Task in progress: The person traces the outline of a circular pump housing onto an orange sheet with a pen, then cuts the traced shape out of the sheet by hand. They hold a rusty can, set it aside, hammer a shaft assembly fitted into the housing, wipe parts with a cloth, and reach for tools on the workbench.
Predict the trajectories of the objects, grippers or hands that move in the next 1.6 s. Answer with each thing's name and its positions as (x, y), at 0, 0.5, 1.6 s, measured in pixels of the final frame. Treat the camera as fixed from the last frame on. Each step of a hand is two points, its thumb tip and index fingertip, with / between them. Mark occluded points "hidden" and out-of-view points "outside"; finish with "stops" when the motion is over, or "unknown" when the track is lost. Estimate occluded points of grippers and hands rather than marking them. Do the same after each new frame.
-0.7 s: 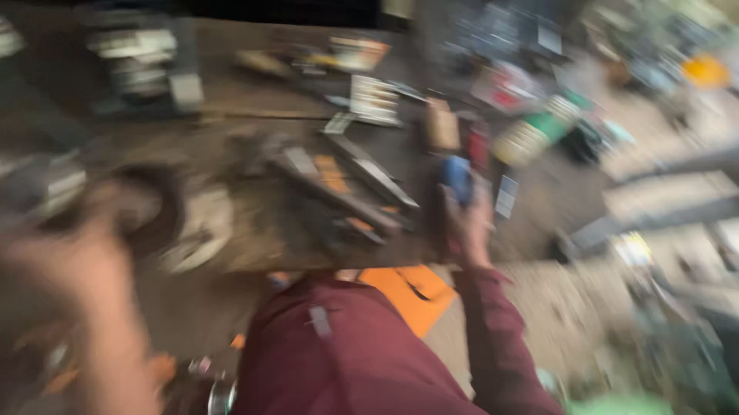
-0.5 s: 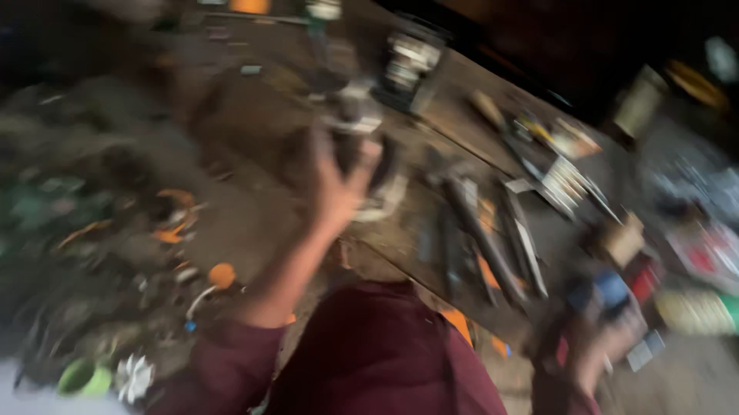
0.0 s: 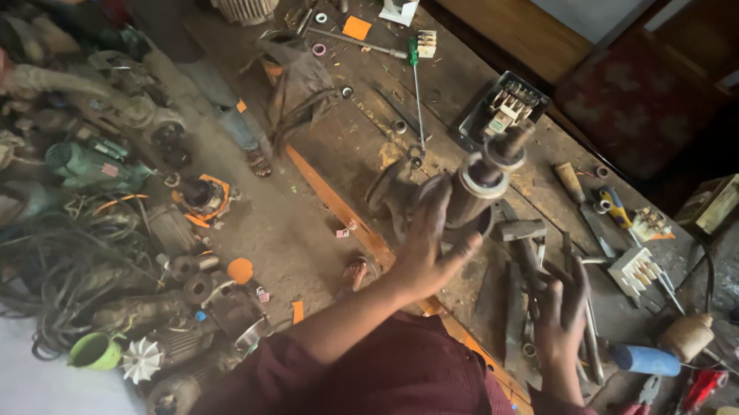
pump housing with shaft assembly: (464, 198) (464, 189) (470, 212)
left hand: (478, 241)/(444, 178) (456, 241)/(446, 188) (504, 189)/(537, 162)
right hand: (556, 284)/(575, 261) (548, 157)/(526, 125) (491, 295)/(515, 261)

